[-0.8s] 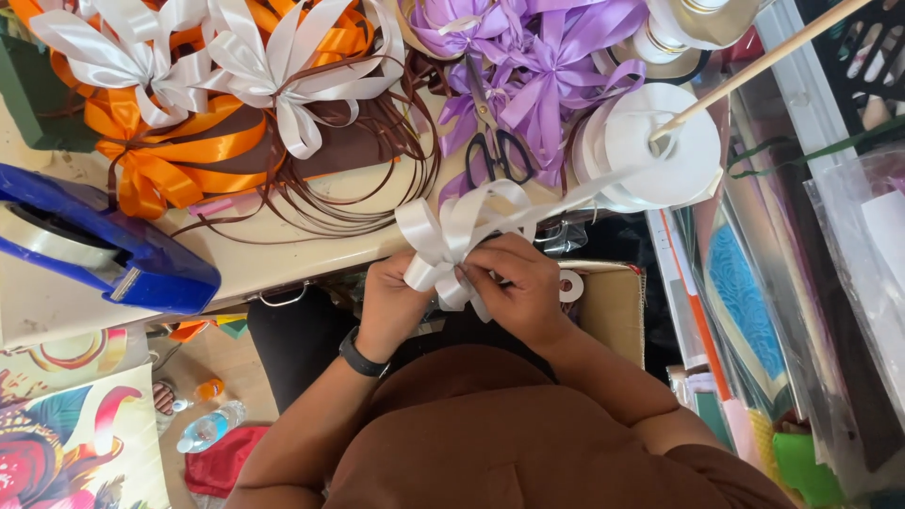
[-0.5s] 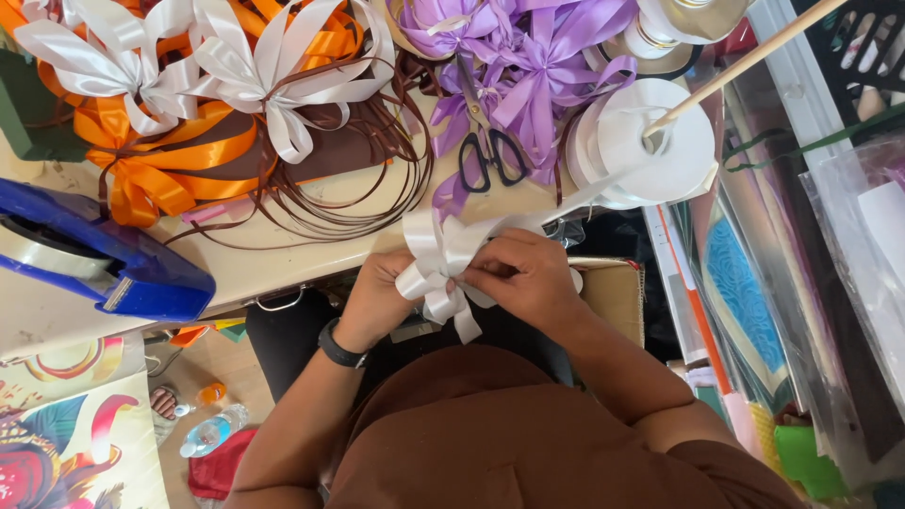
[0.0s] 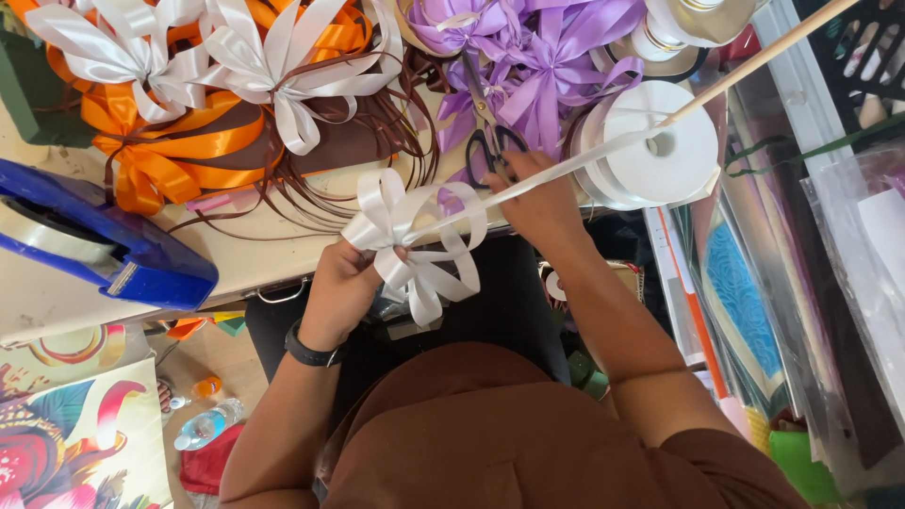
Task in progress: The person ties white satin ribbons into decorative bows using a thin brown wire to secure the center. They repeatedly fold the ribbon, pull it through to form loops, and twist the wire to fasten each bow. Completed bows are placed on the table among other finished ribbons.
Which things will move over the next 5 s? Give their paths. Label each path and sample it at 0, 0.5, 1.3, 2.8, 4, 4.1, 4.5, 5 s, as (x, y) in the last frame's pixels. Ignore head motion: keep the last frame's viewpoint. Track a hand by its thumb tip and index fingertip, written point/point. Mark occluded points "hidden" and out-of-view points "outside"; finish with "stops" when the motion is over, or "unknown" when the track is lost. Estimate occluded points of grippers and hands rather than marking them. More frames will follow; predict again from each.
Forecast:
white satin ribbon bow: (407, 246) (379, 265) (370, 238) (341, 238) (357, 203) (355, 204) (391, 266) (412, 265)
black-handled scissors: (488, 130) (490, 135) (471, 251) (450, 158) stops
thin brown tie strand: hidden hidden hidden (332, 237) (369, 287) (369, 283) (368, 264) (368, 241)
left hand: (403, 248)/(399, 230) (379, 290)/(374, 277) (370, 248)/(364, 229) (350, 245)/(346, 233) (346, 198)/(356, 203) (361, 214)/(362, 211) (394, 278)/(390, 259) (364, 279)/(380, 271)
right hand: (492, 178)/(506, 163) (493, 173)/(515, 169) (474, 319)/(473, 271) (358, 252)/(345, 245) (386, 317)/(366, 249) (396, 310)/(380, 242) (425, 237)/(423, 232) (481, 187)/(453, 165)

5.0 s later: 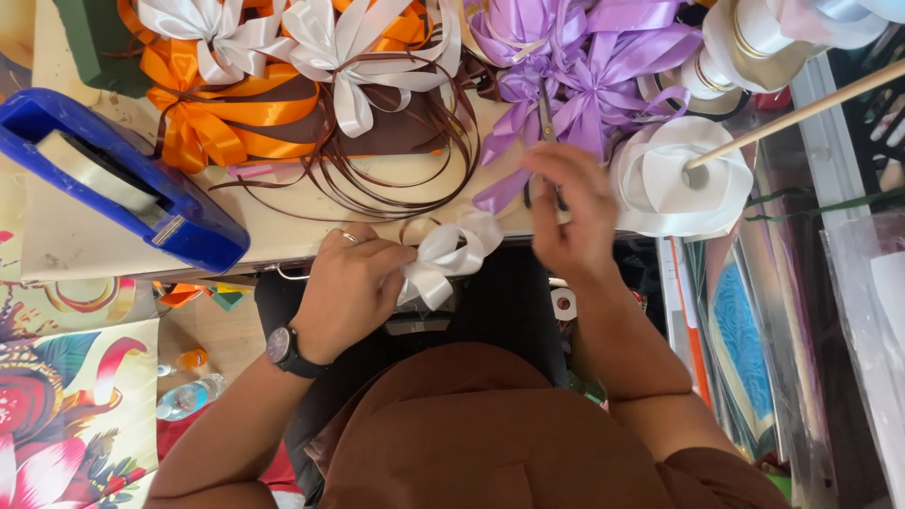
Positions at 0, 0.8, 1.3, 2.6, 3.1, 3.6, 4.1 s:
white satin ribbon bow: (447, 259) (472, 331) (457, 328) (464, 308) (470, 310) (470, 314) (450, 302)
thin brown tie strand: (407, 229) (464, 216) (491, 217) (464, 232) (434, 239) (412, 236) (437, 250)
left hand: (398, 266)/(415, 260) (452, 307)/(451, 311) (445, 324)/(464, 312) (446, 277)/(458, 278) (448, 285)/(456, 285) (444, 290)/(457, 293) (416, 274)/(435, 278)
right hand: (532, 190)/(511, 165) (463, 172)/(455, 176) (523, 102)/(515, 119) (452, 242)/(445, 241) (439, 259)/(430, 244) (453, 236)/(426, 228) (491, 242)/(484, 247)

